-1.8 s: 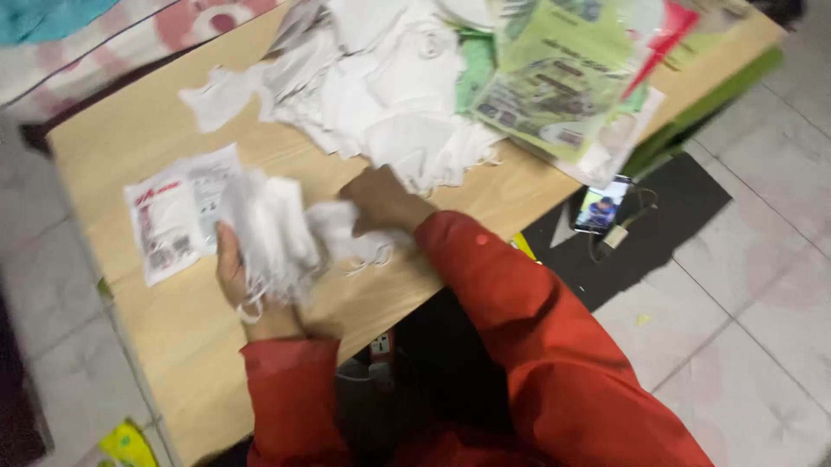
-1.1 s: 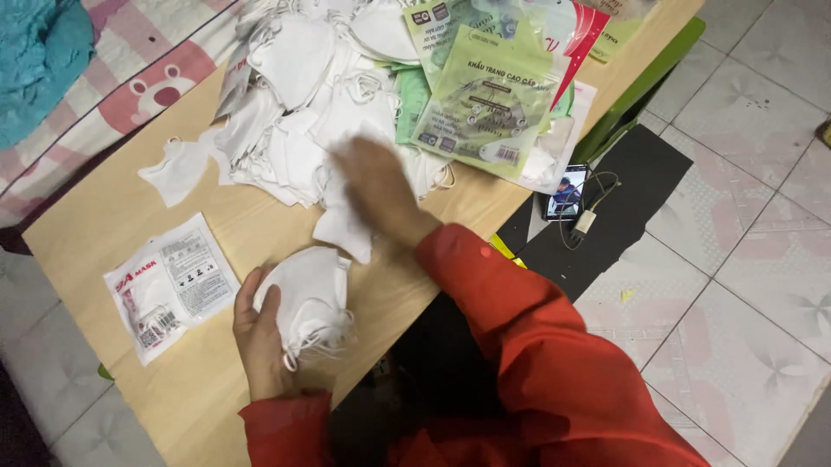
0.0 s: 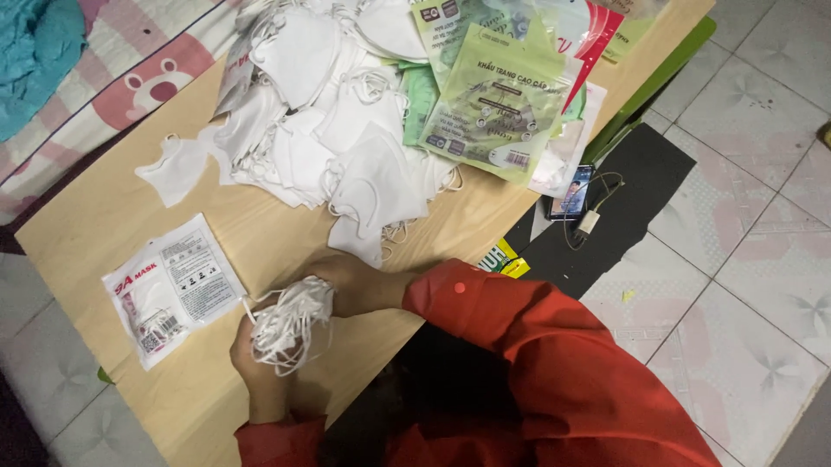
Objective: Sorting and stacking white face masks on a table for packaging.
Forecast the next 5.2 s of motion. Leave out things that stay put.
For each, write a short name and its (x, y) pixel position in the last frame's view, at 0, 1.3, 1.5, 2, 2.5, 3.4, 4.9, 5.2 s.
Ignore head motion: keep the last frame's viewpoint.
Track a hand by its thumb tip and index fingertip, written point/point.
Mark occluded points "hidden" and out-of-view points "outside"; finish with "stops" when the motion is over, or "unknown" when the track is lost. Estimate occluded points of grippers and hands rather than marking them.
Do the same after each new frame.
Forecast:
stack of white face masks: (291, 318) (278, 303) (280, 299) (293, 298) (290, 300) stops
left hand: (288, 310)/(285, 301) (249, 307)/(256, 288) (255, 302)/(280, 280) (264, 301)/(290, 278) stops
right hand: (303, 315)/(294, 285) (298, 271)/(288, 252) (303, 282)/(294, 268) (318, 275)/(304, 270) (308, 289)/(295, 272) (310, 293)/(282, 251) (322, 306)/(281, 284) (309, 310)/(288, 287)

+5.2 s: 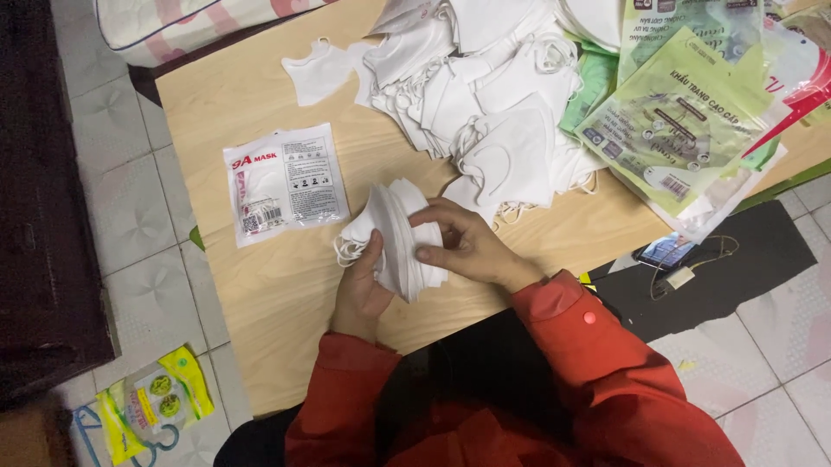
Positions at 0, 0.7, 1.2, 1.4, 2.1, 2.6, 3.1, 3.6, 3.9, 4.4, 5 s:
stack of white face masks: (393, 240) (396, 240) (397, 240) (397, 240) (398, 238) (396, 236) (391, 239) (358, 225) (351, 232) (313, 252) (367, 253)
light green plastic mask pouch: (678, 121) (678, 121) (678, 121) (678, 121) (678, 121) (678, 121) (678, 121) (690, 112) (695, 109) (577, 132) (427, 258)
left hand: (374, 229)/(399, 216) (375, 229)/(398, 215) (375, 230)/(395, 214) (376, 230)/(396, 214) (376, 227)/(396, 213) (408, 205)/(364, 234) (405, 237)/(379, 226) (365, 241)/(334, 219) (358, 252)/(323, 220) (331, 270)/(292, 235) (375, 274)/(357, 276)
right hand: (420, 255)/(408, 225) (417, 248)/(404, 217) (419, 251)/(406, 230) (417, 261)/(407, 228) (420, 241)/(408, 215) (416, 248)/(423, 174) (417, 244)/(419, 212) (640, 204)/(654, 143) (681, 188)/(674, 172) (565, 180)/(571, 178) (392, 297)/(369, 251)

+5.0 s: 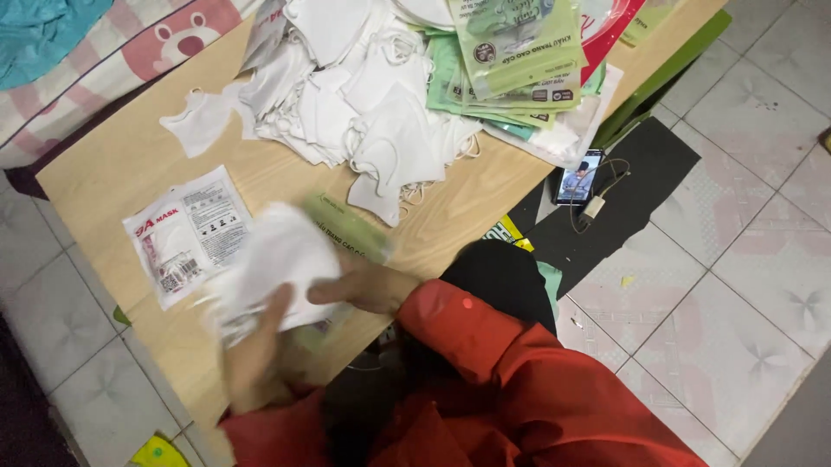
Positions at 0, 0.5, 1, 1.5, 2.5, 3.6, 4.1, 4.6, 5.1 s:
stack of white face masks: (277, 266) (413, 164) (353, 232) (329, 249) (334, 242) (329, 264) (330, 271) (304, 282) (277, 287)
light green plastic mask pouch: (335, 253) (310, 265) (282, 280) (272, 279) (266, 292) (277, 276) (274, 280) (274, 281) (283, 283)
left hand: (288, 283)/(279, 292) (364, 234)/(322, 219) (368, 258)/(325, 237) (355, 257)/(324, 247) (318, 266)/(312, 259) (303, 276)/(295, 264) (315, 274)/(312, 262) (322, 280)/(318, 266) (333, 283)/(330, 268)
right hand: (308, 297)/(281, 265) (422, 173)/(429, 154) (355, 234)/(362, 214) (336, 250)/(329, 230) (340, 294)/(324, 275) (337, 291)/(349, 249) (334, 287)/(344, 250) (342, 296)/(334, 286) (340, 294)/(334, 290)

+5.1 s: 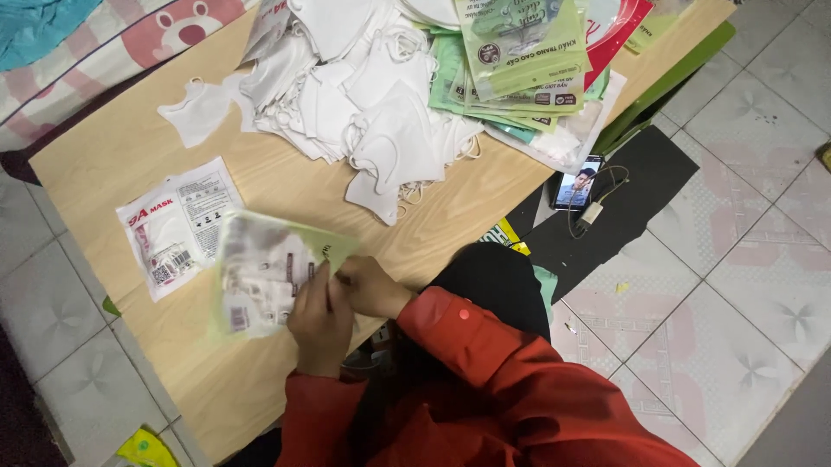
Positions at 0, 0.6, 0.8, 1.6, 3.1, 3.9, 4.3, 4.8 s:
stack of white face masks: (273, 279) (313, 339) (320, 343) (316, 289) (263, 187) stops
light green plastic mask pouch: (279, 275) (319, 328) (323, 330) (305, 278) (260, 181) stops
stack of white face masks: hidden hidden hidden hidden hidden (350, 155) (344, 234) (353, 243)
left hand: (330, 276)/(328, 262) (295, 309)/(239, 271) (303, 309)/(304, 294) (247, 273)/(252, 281) (303, 226)/(293, 212) (314, 219)/(298, 202) (322, 226)/(329, 212) (327, 234)/(326, 223)
right hand: (336, 289)/(330, 285) (334, 319)/(328, 308) (328, 329)/(324, 321) (333, 275)/(341, 266) (403, 163)/(415, 140) (372, 146)/(365, 135) (396, 136)/(404, 113) (412, 114)/(410, 108)

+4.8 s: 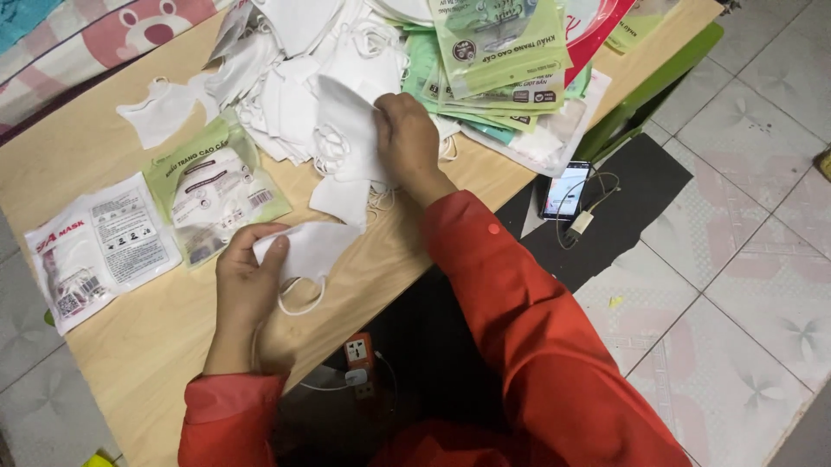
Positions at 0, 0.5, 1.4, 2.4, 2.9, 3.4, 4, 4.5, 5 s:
stack of white face masks: (312, 250) (273, 243) (297, 238) (300, 241) (252, 239) (274, 251) (287, 252) (281, 250) (262, 247)
white folded face mask: (351, 123) (261, 218) hidden hidden hidden hidden hidden hidden hidden
white folded face mask: hidden (369, 133) (354, 137) (286, 219) hidden hidden hidden hidden hidden
white folded face mask: hidden hidden hidden (357, 131) (357, 131) (353, 134) (309, 169) (258, 217) hidden
left hand: (282, 241)/(281, 229) (256, 233)/(242, 231) (276, 230)/(278, 229) (284, 242)/(280, 232) (217, 229)/(210, 221) (244, 237)/(238, 228) (253, 239)/(249, 237) (251, 237)/(244, 231) (232, 233)/(194, 208)
right hand: (378, 112)/(377, 107) (297, 216)/(291, 203) (381, 149)/(389, 136) (307, 216)/(303, 209) (351, 196)/(364, 160) (379, 163)/(392, 122) (349, 174)/(339, 163) (327, 238)/(315, 231) (355, 189)/(363, 134)

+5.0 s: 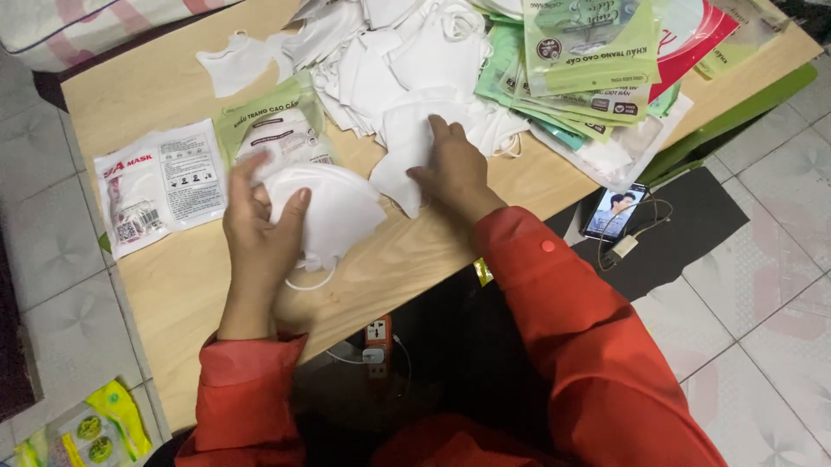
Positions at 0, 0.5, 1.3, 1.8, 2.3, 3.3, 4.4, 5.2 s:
stack of white face masks: (325, 211) (364, 222) (360, 218) (344, 207) (362, 217) (357, 215) (355, 217) (362, 221)
white folded face mask: (400, 179) (378, 155) hidden hidden hidden hidden hidden hidden
white folded face mask: hidden hidden (414, 139) (409, 140) (402, 139) (410, 148) (350, 196) (362, 208)
left hand: (300, 193)/(270, 162) (342, 207)/(335, 196) (323, 197)/(285, 151) (307, 188)/(314, 170) (328, 197)/(319, 168) (319, 186)/(326, 177) (288, 174)/(327, 182) (324, 184)/(332, 181)
right hand: (414, 173)/(432, 120) (408, 157)/(414, 145) (438, 141)/(444, 111) (443, 118)/(446, 109) (414, 138)/(412, 123) (443, 116)/(445, 104) (392, 169)/(389, 159) (392, 171)/(392, 165)

